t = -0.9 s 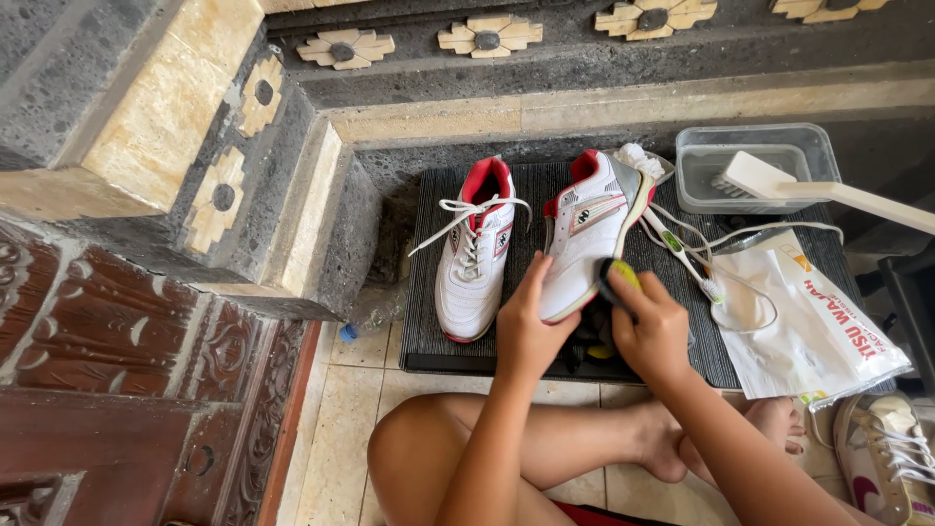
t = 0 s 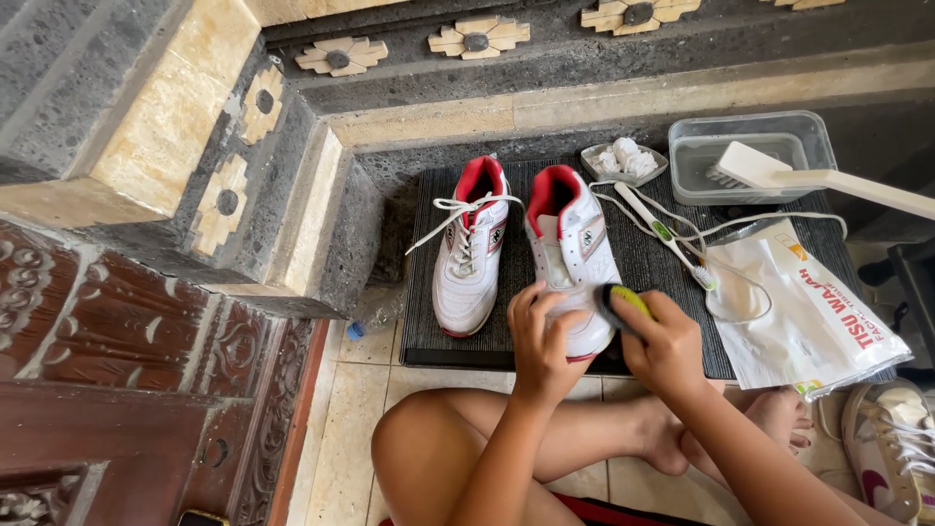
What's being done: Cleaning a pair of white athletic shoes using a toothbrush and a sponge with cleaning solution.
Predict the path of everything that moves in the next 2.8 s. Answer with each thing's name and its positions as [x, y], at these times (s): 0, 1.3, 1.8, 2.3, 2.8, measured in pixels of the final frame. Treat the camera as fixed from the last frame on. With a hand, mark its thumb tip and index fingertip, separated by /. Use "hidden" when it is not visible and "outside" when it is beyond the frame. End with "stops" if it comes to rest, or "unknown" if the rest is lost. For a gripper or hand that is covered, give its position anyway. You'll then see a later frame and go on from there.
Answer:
white athletic shoe with red lining, unlaced: [571, 256] [568, 233] stops
gray and yellow cleaning cloth: [619, 308] [612, 278] stops
left hand: [602, 322]/[581, 314] [554, 238]/[537, 201] [564, 248]/[538, 203] [558, 248]/[538, 204] [553, 250]/[532, 210]
right hand: [634, 317]/[613, 305] [618, 290]/[610, 258] [606, 253]/[613, 237] [613, 256]/[611, 238] [620, 254]/[607, 230]

